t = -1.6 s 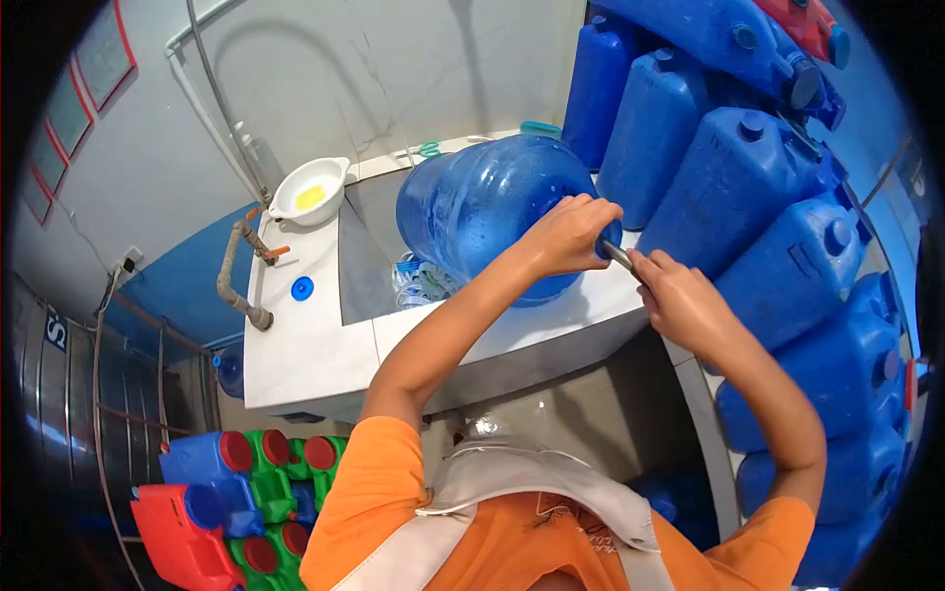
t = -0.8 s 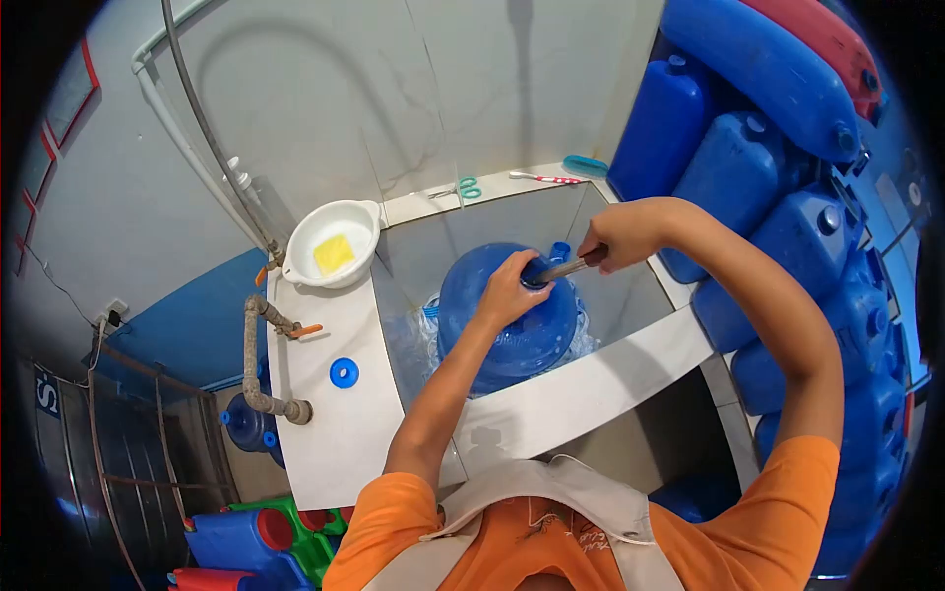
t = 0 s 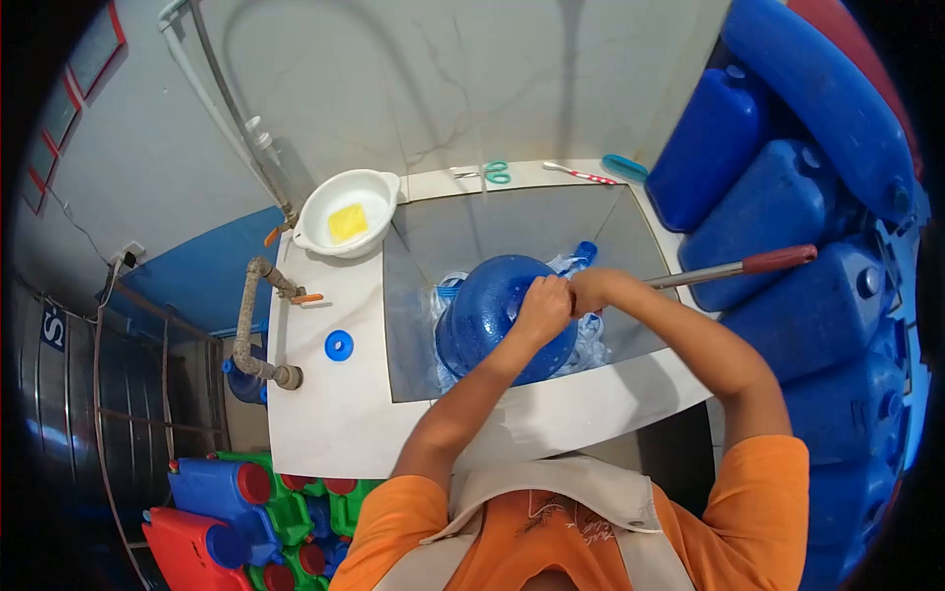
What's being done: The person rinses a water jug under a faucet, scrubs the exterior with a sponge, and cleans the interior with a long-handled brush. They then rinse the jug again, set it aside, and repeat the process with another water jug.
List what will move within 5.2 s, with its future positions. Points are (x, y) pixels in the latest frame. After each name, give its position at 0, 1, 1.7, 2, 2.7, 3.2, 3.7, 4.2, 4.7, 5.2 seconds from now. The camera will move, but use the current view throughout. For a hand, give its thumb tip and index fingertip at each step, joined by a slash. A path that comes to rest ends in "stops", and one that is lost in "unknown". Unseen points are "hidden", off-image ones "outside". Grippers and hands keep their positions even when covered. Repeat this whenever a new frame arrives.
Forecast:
blue round water jug: (505, 318) (496, 320) (488, 318) (490, 321) (501, 315) (508, 309) (518, 292) (539, 229) (572, 261) (585, 253)
long-handled bottle brush with red grip: (679, 279) (653, 349) (652, 367) (673, 376) (679, 378) (669, 343) (660, 321) (685, 336) stops
left hand: (574, 298)/(570, 293) (561, 297)/(561, 278) (563, 303)/(560, 286) (575, 313)/(577, 291) (602, 332)/(616, 294) (607, 333)/(616, 288) (573, 292)/(569, 265) (319, 179)/(316, 168) (357, 241)/(372, 243) (368, 239)/(382, 240)
right hand: (578, 321)/(592, 309) (547, 324)/(563, 325) (567, 316)/(588, 330) (588, 322)/(608, 337) (641, 324)/(651, 348) (662, 329)/(672, 355) (616, 290)/(616, 287) (654, 218)/(623, 218) (695, 197)/(680, 198) (714, 193)/(706, 196)

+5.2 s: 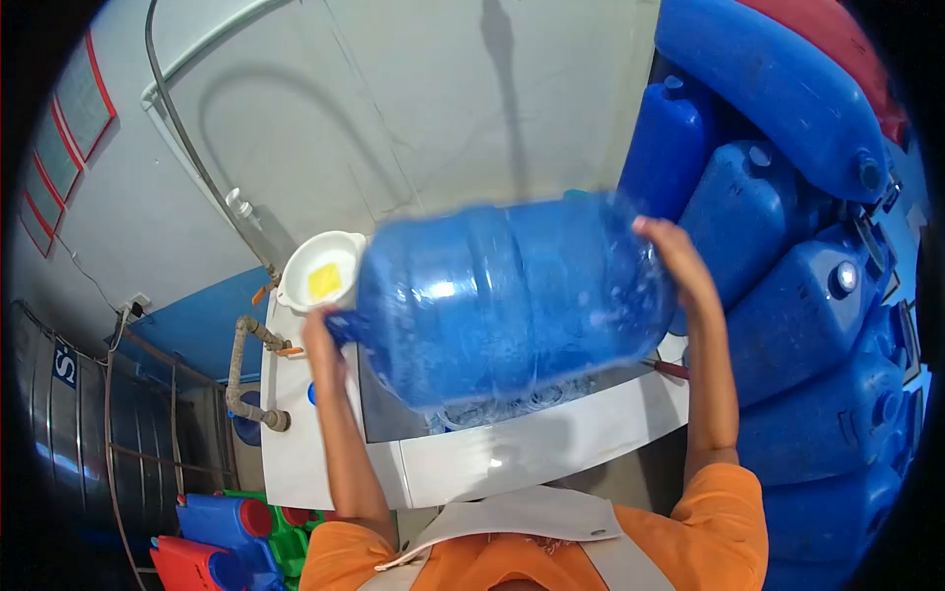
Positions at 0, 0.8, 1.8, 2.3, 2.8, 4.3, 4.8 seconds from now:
blue round water jug: (509, 301) (523, 301) (545, 322) (479, 336) (514, 339) (513, 299) (546, 313)
teal scrub brush: (579, 195) (579, 195) (579, 195) (579, 195) (579, 195) (579, 201) (574, 263)
orange valve handle: (292, 352) (292, 352) (292, 352) (292, 352) (259, 338) stops
left hand: (325, 302)/(338, 302) (413, 313)/(428, 307) (485, 338)/(494, 347) (317, 335)/(314, 330) (259, 324)/(264, 322) (510, 265)/(484, 239) (522, 277)/(509, 260)
right hand: (641, 221)/(644, 224) (600, 214)/(628, 221) (593, 293)/(610, 295) (511, 310)/(539, 287) (526, 291)/(533, 266) (571, 191)/(574, 188) (567, 261)/(589, 259)

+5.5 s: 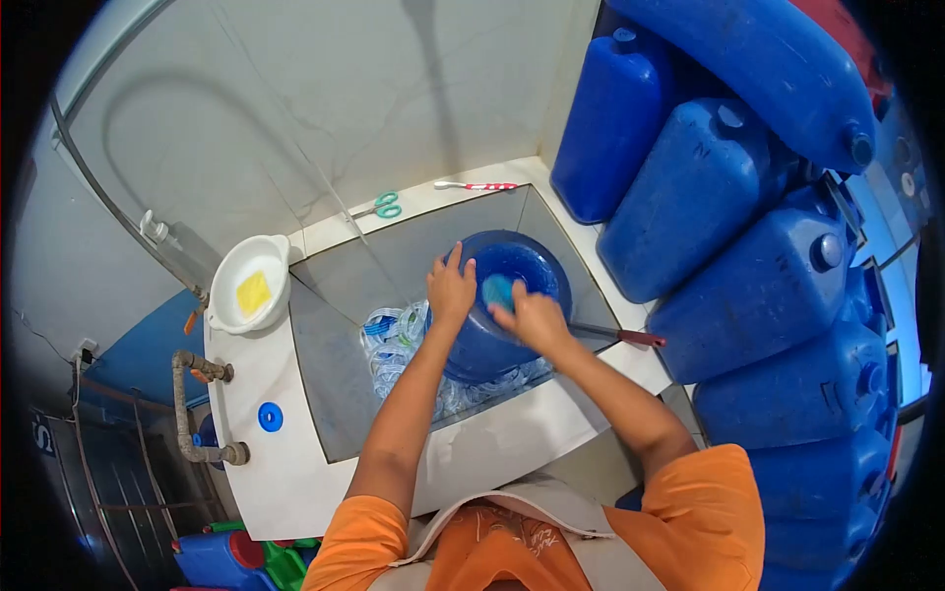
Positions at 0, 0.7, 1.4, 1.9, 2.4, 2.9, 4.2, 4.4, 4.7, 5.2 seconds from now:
blue round water jug: (502, 306) (501, 307) (454, 330) (428, 305) (436, 297) (427, 305) (473, 304) (462, 310) (431, 326) (430, 310)
teal scrub brush: (501, 294) (478, 268) (426, 189) stops
left hand: (475, 260)/(459, 241) (464, 274)/(447, 252) (426, 306)/(395, 292) (426, 268)/(394, 253) (416, 264)/(395, 242) (412, 263)/(380, 236) (432, 267)/(397, 259) (416, 283)/(391, 279) (385, 320)/(363, 329) (403, 259)/(370, 252)
right hand: (508, 303)/(536, 288) (486, 274)/(512, 258) (378, 206)/(378, 204) (357, 236)/(356, 243) (362, 232)/(356, 242) (357, 237)/(355, 244) (512, 244)/(526, 223) (493, 244)/(503, 223) (435, 263)/(444, 254) (364, 241)/(355, 248)

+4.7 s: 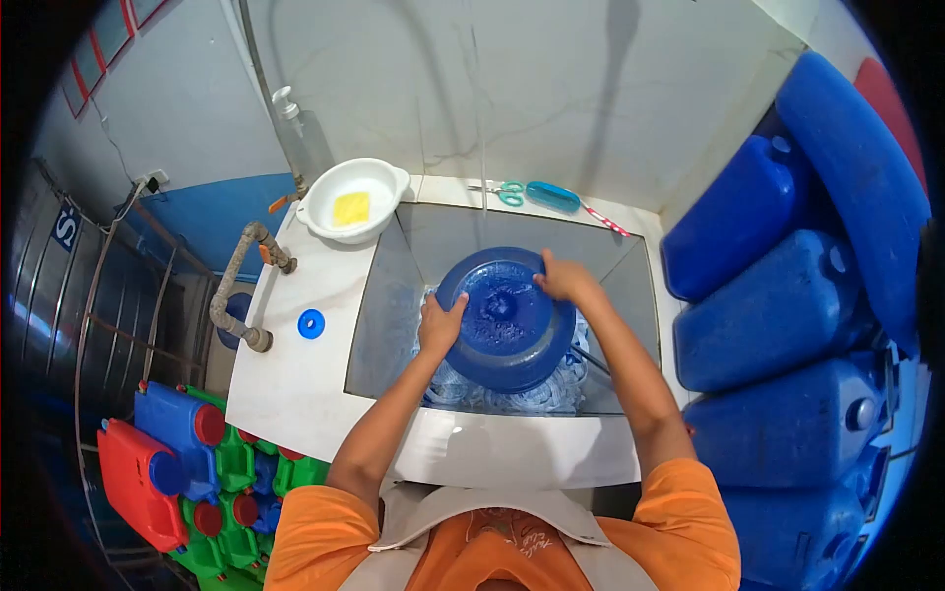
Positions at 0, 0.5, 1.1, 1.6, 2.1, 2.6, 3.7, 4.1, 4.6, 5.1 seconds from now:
blue round water jug: (506, 318) (511, 303) (511, 300) (518, 305) (561, 329) (548, 321) (533, 325) (539, 326) (545, 339) (636, 222)
small blue jug cap: (310, 324) (310, 324) (310, 324) (310, 324) (310, 324) (310, 317) (351, 239) (282, 262) (463, 313) (489, 194)
orange valve handle: (266, 254) (266, 254) (266, 254) (266, 254) (266, 254) (266, 254) (266, 254) (273, 259) (294, 273) (294, 273)
left hand: (469, 292)/(442, 290) (511, 247)/(482, 226) (512, 256)/(507, 231) (525, 251)/(495, 220) (534, 283)/(524, 266) (337, 315)/(328, 300) (357, 241)/(355, 233) (291, 265)/(287, 246) (468, 306)/(469, 297) (509, 194)/(509, 181)
right hand: (538, 265)/(548, 261) (485, 214)/(474, 216) (483, 209)/(475, 215) (481, 203)/(475, 210) (590, 295)/(615, 284) (567, 283)/(582, 264) (556, 307)/(564, 276) (545, 314)/(555, 281) (598, 324)/(613, 317) (738, 268)/(699, 248)

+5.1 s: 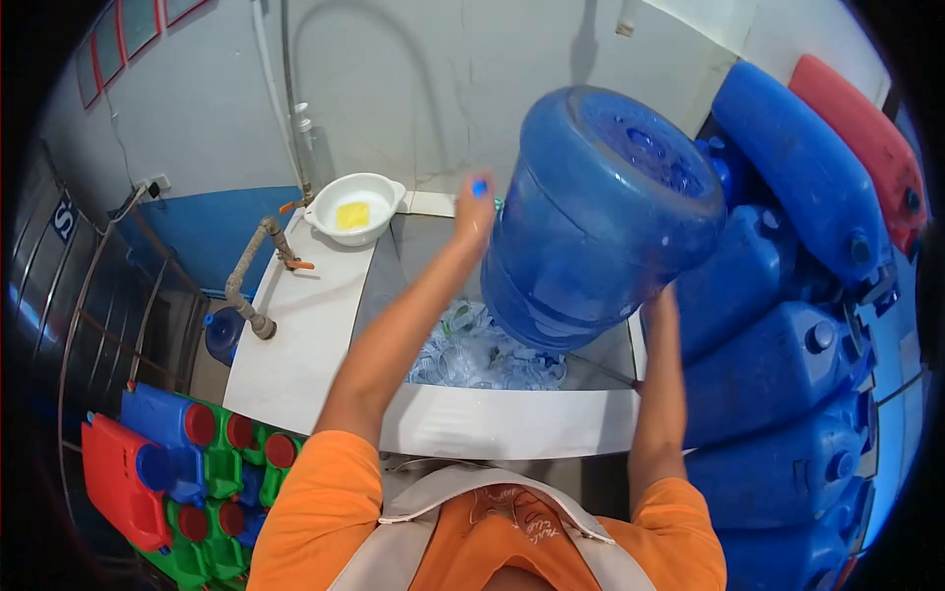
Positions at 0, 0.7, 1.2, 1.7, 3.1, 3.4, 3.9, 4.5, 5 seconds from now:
blue round water jug: (596, 214) (564, 229) (582, 223) (541, 213) (563, 228) (548, 230) (525, 277) (565, 308) (553, 303)
small blue jug cap: (480, 188) hidden hidden hidden hidden hidden (353, 220) (569, 277) (558, 288)
left hand: (494, 188)/(495, 180) (446, 252)/(454, 248) (481, 262)/(490, 250) (477, 278)/(488, 262) (437, 275)/(461, 268) unknown
right hand: (686, 242)/(652, 231) (597, 280)/(573, 269) (593, 290)/(566, 277) (570, 287)/(563, 273) (575, 298)/(542, 281) (617, 282)/(598, 261) (633, 305)/(606, 299) (604, 273)/(588, 267) (569, 282)/(565, 269)

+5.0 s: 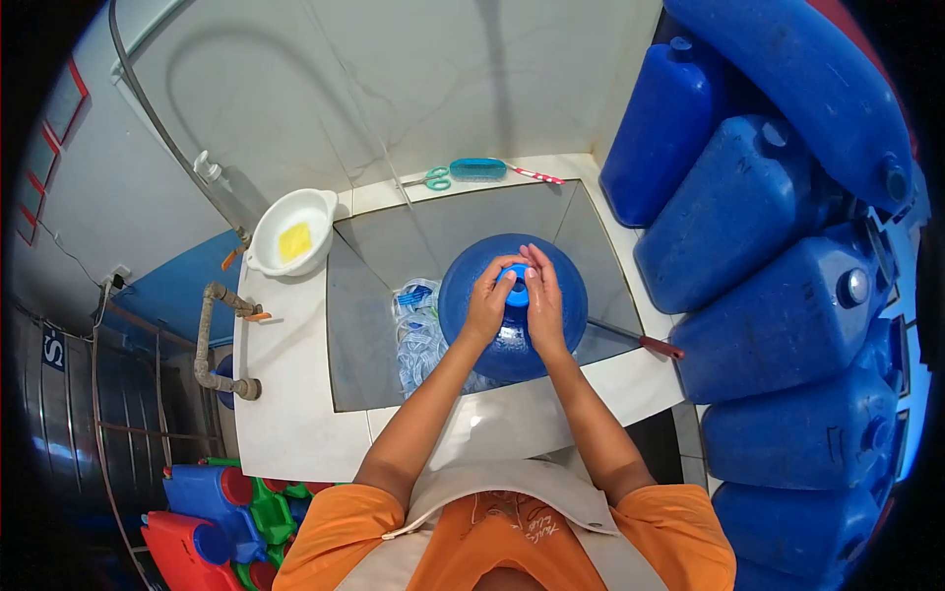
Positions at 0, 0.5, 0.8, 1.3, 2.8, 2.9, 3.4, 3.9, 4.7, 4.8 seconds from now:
blue round water jug: (512, 310) (514, 310) (511, 308) (502, 305) (371, 517) (376, 507) (391, 494) stops
small blue jug cap: (517, 285) (510, 284) (511, 289) (499, 289) (341, 545) (349, 528) (369, 511) stops
pale blue water jug with printed neck seal: hidden hidden hidden (425, 551) (425, 551) (425, 551) (425, 551) (426, 565) (212, 572) (218, 494)
left hand: (515, 270)/(527, 261) (517, 255)/(522, 265) (512, 257)/(518, 263) (516, 303)/(482, 271) (346, 538)/(326, 541) (355, 523)/(336, 525) (380, 513)/(359, 514) (418, 587)/(404, 584) unknown
right hand: (533, 265)/(526, 246) (527, 256)/(512, 255) (525, 259)/(508, 255) (559, 261)/(539, 255) (441, 487)/(446, 478) (441, 488)/(444, 479) (455, 476)/(454, 469) (419, 514)/(417, 503) (482, 402)/(457, 386) (559, 313)/(532, 299)

